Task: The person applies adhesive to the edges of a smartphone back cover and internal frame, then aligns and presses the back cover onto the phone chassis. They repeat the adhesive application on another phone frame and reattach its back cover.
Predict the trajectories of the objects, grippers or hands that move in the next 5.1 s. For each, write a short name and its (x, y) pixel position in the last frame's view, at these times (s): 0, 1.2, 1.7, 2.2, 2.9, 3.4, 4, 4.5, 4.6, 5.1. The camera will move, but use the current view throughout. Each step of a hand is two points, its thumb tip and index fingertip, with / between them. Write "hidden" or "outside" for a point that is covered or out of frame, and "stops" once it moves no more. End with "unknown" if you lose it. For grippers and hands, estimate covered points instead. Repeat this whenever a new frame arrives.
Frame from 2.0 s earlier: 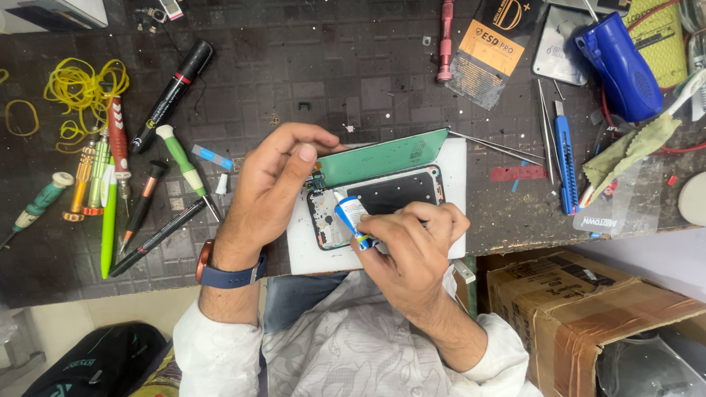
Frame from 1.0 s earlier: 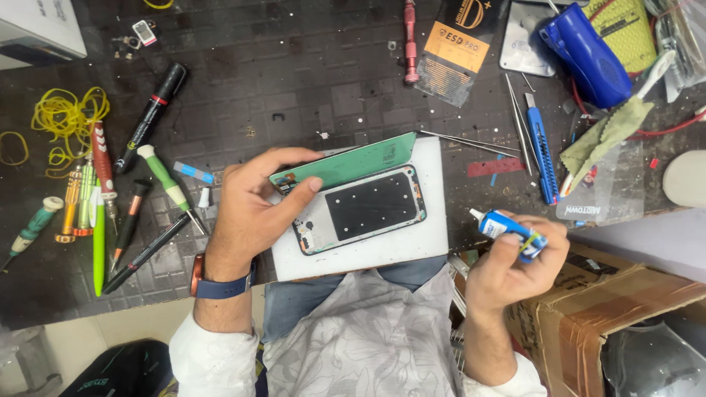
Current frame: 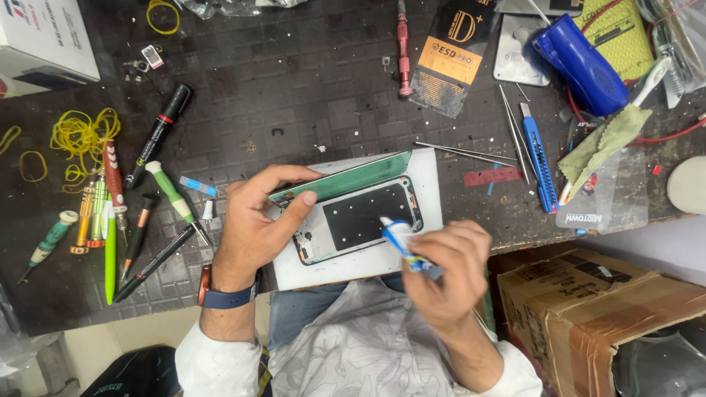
blue and white adhesive tube: (405, 243) (466, 243) (460, 236) (348, 182) (281, 183) (281, 187) (285, 187) (290, 185) (291, 184) (304, 173)
black phone screen panel with green backing: (344, 180) (359, 214) (349, 229) (349, 230) (352, 228) stops
left hand: (314, 193)/(315, 176) (331, 237)/(318, 238) (337, 252)/(326, 267) (338, 255)/(328, 275) stops
right hand: (408, 246)/(414, 244) (467, 256)/(484, 245) (458, 247)/(478, 239) (356, 183)/(360, 160) (279, 182)/(274, 163) (282, 185)/(274, 166) (284, 184)/(277, 165) (289, 181)/(282, 162) (291, 180)/(284, 161) (305, 169)/(297, 150)

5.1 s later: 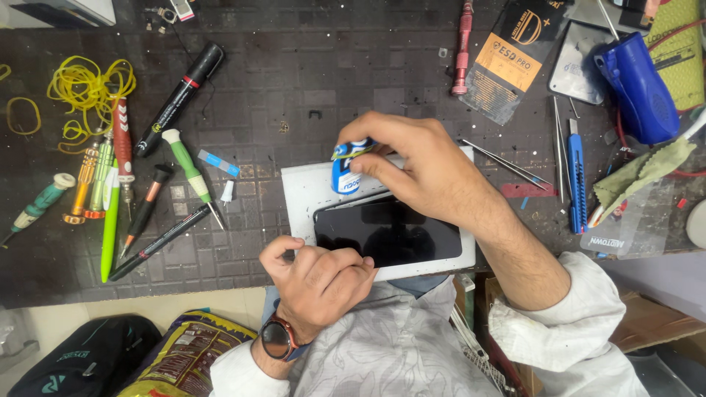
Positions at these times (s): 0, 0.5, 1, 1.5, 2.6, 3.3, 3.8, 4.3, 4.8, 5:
blue and white adhesive tube: (347, 168) (494, 104) stops
black phone screen panel with green backing: (387, 232) (385, 230) (384, 231) (383, 224) (399, 224) (409, 232) (410, 242) (424, 257) (424, 248) (422, 248)
smartphone chassis: (375, 196) (375, 196) (375, 196) (375, 196) (398, 225) (410, 233) (411, 245) (423, 265) (424, 256) (419, 257)
left hand: (366, 254)/(356, 276) (368, 255)/(355, 276) (367, 256)/(351, 276) (382, 272)/(367, 250) (384, 262)/(366, 201) (413, 260)/(402, 223) (411, 267)/(400, 247) (410, 282)/(414, 254) (418, 274)/(424, 248) (397, 273)/(411, 246)
right hand: (351, 165)/(344, 141) (494, 149)/(531, 93) (433, 272)/(437, 190) (434, 254)/(433, 184) (431, 250)/(426, 182) (430, 247)/(447, 207) (425, 244)/(446, 225) (451, 267)/(453, 247) (451, 251)/(455, 245) (449, 252)/(454, 243)

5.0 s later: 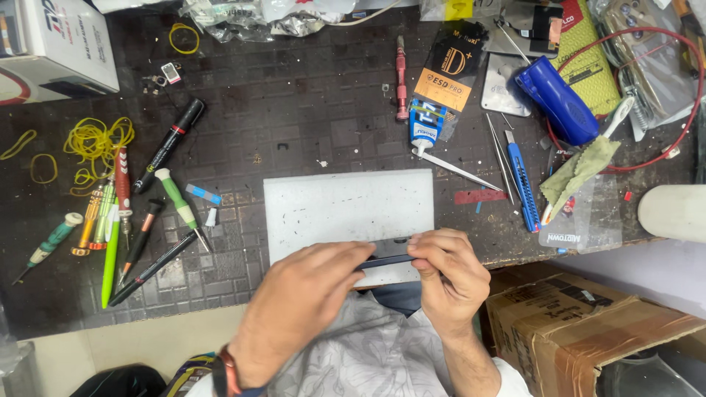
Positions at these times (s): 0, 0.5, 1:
smartphone chassis: (381, 261) (376, 259) (391, 250)
left hand: (358, 275)/(368, 249) (335, 273)/(348, 251) (383, 264)/(378, 252)
right hand: (408, 255)/(412, 247) (409, 252)/(413, 244) (424, 275)/(468, 224)

